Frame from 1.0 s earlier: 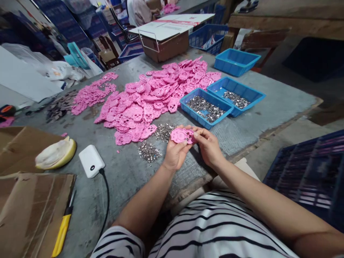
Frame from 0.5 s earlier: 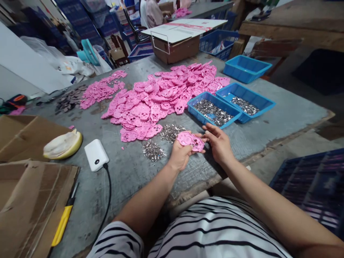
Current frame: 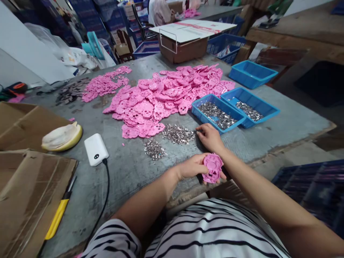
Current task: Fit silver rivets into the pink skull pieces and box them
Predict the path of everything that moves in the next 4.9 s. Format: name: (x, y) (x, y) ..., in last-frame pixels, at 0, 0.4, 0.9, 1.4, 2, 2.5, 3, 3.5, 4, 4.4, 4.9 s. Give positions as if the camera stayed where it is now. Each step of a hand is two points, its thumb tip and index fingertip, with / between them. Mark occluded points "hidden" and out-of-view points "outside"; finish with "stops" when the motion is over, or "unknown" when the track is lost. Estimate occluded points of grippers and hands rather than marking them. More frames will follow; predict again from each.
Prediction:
pink plastic skull piece: (213, 168) (210, 164) (185, 140) (183, 139) (183, 140) (183, 140) (182, 141) (183, 140) (184, 142) (185, 142) (187, 142)
left hand: (212, 175)/(220, 164) (210, 174)/(221, 162) (195, 142)/(188, 134) (195, 138)/(184, 134) (196, 141)/(186, 134) (196, 141)/(186, 135) (194, 141)/(185, 136) (195, 141)/(187, 136) (195, 141)/(187, 137) (196, 141)/(189, 138) (201, 144)/(191, 138)
right hand: (197, 132)/(194, 131) (193, 133)/(191, 132) (196, 129)/(197, 132) (193, 132)/(194, 136) (196, 139)/(195, 140) (194, 138)/(194, 139) (195, 128)/(192, 128) (216, 121)/(215, 122) (221, 115)/(218, 117) (201, 134)/(206, 136) (199, 141)/(192, 143)

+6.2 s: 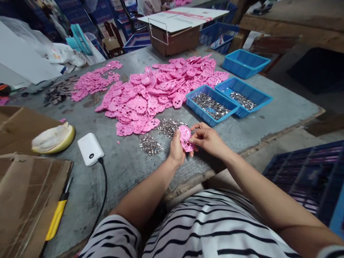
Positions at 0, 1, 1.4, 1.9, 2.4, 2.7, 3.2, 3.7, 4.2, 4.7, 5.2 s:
left hand: (179, 125)/(191, 131) (181, 127)/(193, 133) (182, 127)/(190, 131) (182, 127)/(189, 131) (183, 127)/(189, 132) (182, 127)/(187, 131) (196, 141)/(189, 131) (196, 140)/(189, 131) (196, 139)/(188, 130) (198, 136)/(185, 127) (199, 136)/(186, 128)
right hand: (189, 139)/(193, 144) (188, 136)/(194, 138) (191, 141)/(192, 143) (192, 139)/(194, 144) (191, 140)/(194, 144) (191, 139)/(191, 139) (214, 113)/(213, 112) (215, 109)/(213, 109) (205, 114)/(210, 118) (195, 132)/(199, 136) (192, 137)/(199, 136)

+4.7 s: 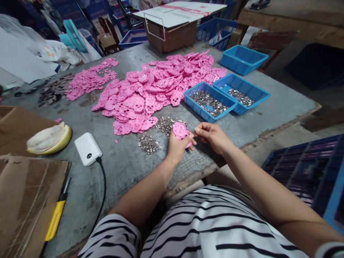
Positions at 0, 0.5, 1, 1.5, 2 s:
left hand: (196, 134)/(184, 125) (197, 134)/(184, 126) (197, 138)/(187, 127) (195, 137)/(185, 128) (182, 125)/(185, 124)

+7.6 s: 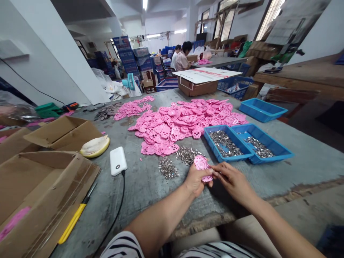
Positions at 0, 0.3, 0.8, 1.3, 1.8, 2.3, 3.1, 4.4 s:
pink plastic skull piece: (203, 167) (203, 167) (203, 167) (204, 165) (210, 172) (212, 174) stops
left hand: (216, 170)/(208, 161) (217, 172)/(208, 161) (215, 173)/(208, 161) (216, 173)/(209, 162) (211, 170)/(212, 164) (215, 171)/(215, 167) (215, 172)/(217, 168) (220, 181)/(217, 169)
right hand: (214, 171)/(206, 170) (216, 172)/(207, 170) (212, 170)/(208, 170) (211, 169)/(215, 174) (216, 171)/(218, 176) (216, 174)/(219, 180) (213, 175)/(219, 181) (225, 167)/(222, 170)

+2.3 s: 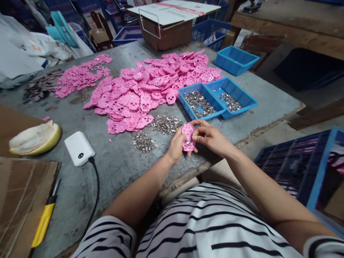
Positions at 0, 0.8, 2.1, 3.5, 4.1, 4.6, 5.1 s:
black power bank cable: hidden hidden hidden (79, 239) (79, 239) (79, 239) (85, 223)
left hand: (190, 134)/(191, 129) (190, 135)/(193, 130) (195, 142)/(193, 131) unknown
right hand: (191, 136)/(195, 141) (188, 138)/(194, 143) (200, 127)/(197, 131) unknown

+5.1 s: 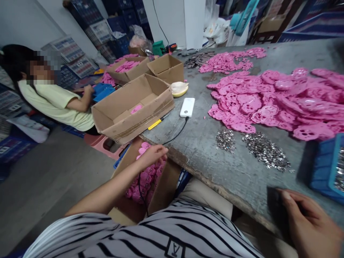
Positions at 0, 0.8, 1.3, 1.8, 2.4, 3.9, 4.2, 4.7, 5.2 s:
pink plastic skull piece: hidden hidden hidden hidden (246, 132) (244, 152) (244, 152) (245, 153) (256, 154)
black power bank cable: (167, 143) (171, 152) (205, 161) (215, 155) (227, 138) stops
left hand: (167, 148)/(166, 152) (167, 153)/(170, 154) (207, 167)/(206, 163) (210, 153)/(212, 153) (252, 144)/(236, 122) (266, 163)/(249, 154) (262, 165)/(248, 154) (260, 168)/(248, 155) (256, 149)/(266, 145)
right hand: (278, 194)/(278, 193) (280, 194)/(276, 194) (279, 188)/(274, 191) (247, 128)/(248, 127) (251, 137)/(246, 138) (261, 161)/(255, 166) (261, 163)/(256, 164) (259, 165)/(261, 169) (271, 161)/(271, 169)

